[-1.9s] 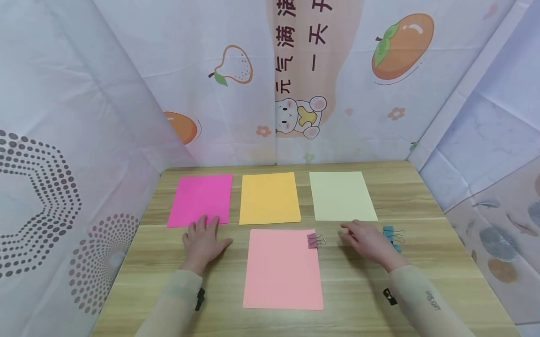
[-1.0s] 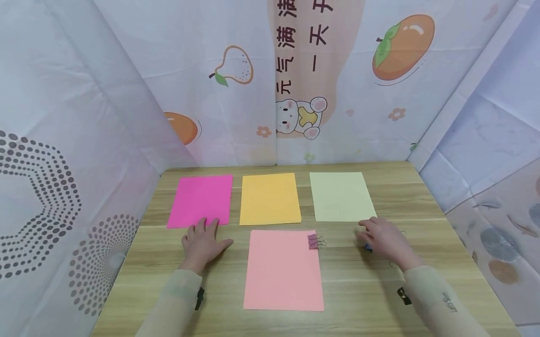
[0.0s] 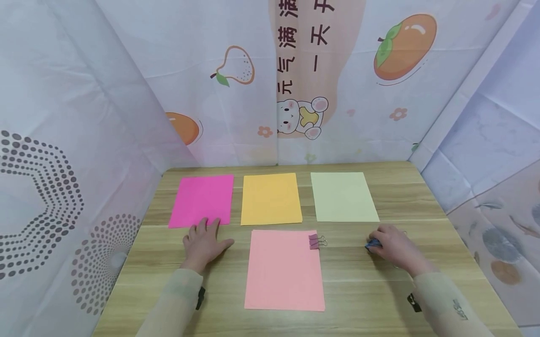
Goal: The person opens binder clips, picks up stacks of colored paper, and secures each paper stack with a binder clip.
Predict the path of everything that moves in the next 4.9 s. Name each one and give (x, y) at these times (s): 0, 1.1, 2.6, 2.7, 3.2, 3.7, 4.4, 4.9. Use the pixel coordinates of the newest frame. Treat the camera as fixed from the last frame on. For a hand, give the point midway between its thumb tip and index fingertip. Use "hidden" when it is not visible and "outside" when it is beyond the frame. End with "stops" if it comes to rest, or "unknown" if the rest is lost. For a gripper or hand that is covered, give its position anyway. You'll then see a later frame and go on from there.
blue binder clip: (373, 244) (375, 244) (368, 244) (368, 244) (366, 245) (363, 246) (353, 245) (347, 245)
right hand: (370, 249) (384, 250) (381, 251) (380, 251) (377, 250) (372, 248) (362, 247) (355, 246)

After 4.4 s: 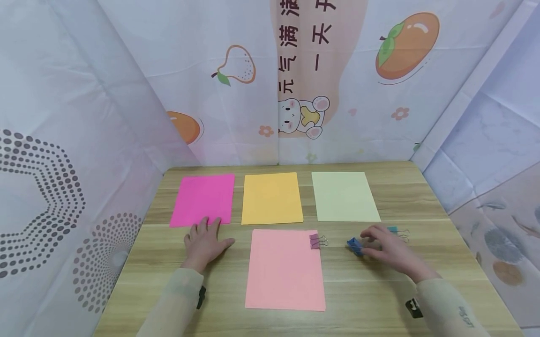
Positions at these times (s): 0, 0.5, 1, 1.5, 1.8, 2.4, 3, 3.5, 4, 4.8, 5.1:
blue binder clip: (354, 245) (348, 245) (346, 245) stops
right hand: (363, 247) (356, 246) (352, 250) stops

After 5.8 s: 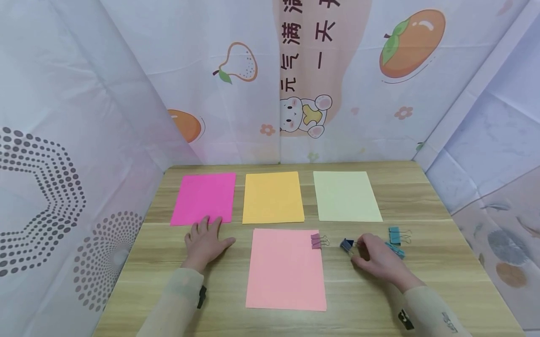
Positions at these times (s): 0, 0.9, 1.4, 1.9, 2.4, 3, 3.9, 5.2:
blue binder clip: (347, 245) (348, 247) (347, 247) (348, 246) (353, 243) (357, 239) (354, 232) (346, 231)
right hand: (356, 255) (357, 259) (357, 259) (357, 256) (360, 255) (364, 252) (361, 243) (355, 240)

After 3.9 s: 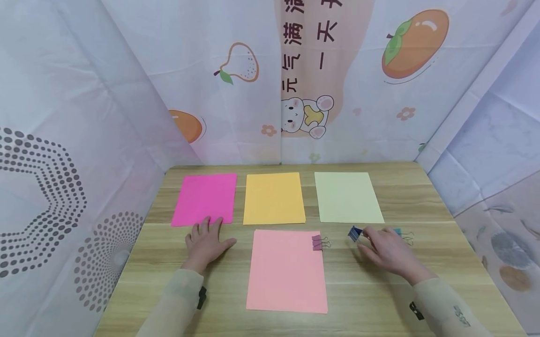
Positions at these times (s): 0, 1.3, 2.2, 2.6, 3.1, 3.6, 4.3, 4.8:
magenta paper stack: (206, 198) (206, 198) (206, 198) (207, 198) (207, 201) (210, 210) (212, 215) (210, 219)
left hand: (224, 230) (212, 219) (189, 205) (191, 208) (190, 211) (187, 217) (187, 224) (187, 227)

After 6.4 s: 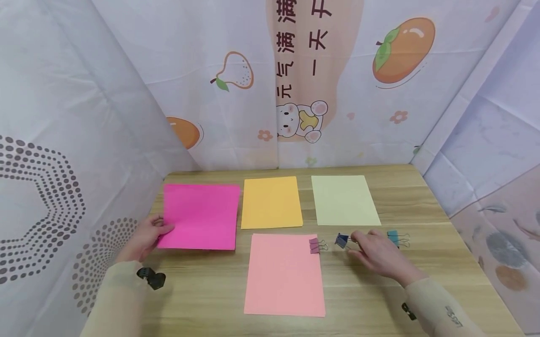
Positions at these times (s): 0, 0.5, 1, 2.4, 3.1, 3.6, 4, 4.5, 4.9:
blue binder clip: (342, 241) (337, 238) (331, 236) (311, 226) (310, 226) (307, 228) stops
magenta paper stack: (200, 216) (209, 209) (231, 210) (260, 227) (264, 230) (266, 234) stops
left hand: (170, 223) (181, 213) (203, 213) (233, 222) (235, 224) (238, 226) stops
right hand: (350, 249) (347, 247) (340, 245) (321, 235) (319, 236) (317, 238) (314, 241) stops

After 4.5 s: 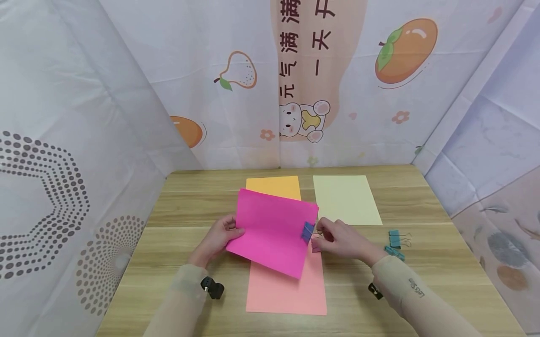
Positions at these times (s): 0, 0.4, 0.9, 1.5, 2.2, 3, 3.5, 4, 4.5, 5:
blue binder clip: (308, 231) (306, 230) (305, 230) (298, 226) (289, 226) (272, 228) (261, 231) (252, 232) (246, 237) (241, 243)
magenta paper stack: (273, 232) (271, 231) (269, 230) (263, 228) (255, 229) (239, 232) (227, 236) (217, 240) (210, 245) (206, 254)
left hand: (243, 228) (242, 228) (240, 229) (234, 229) (224, 231) (208, 238) (195, 245) (185, 250) (178, 254) (173, 258)
right hand: (315, 242) (313, 241) (312, 237) (319, 235) (333, 234) (355, 233) (368, 234) (373, 235) stops

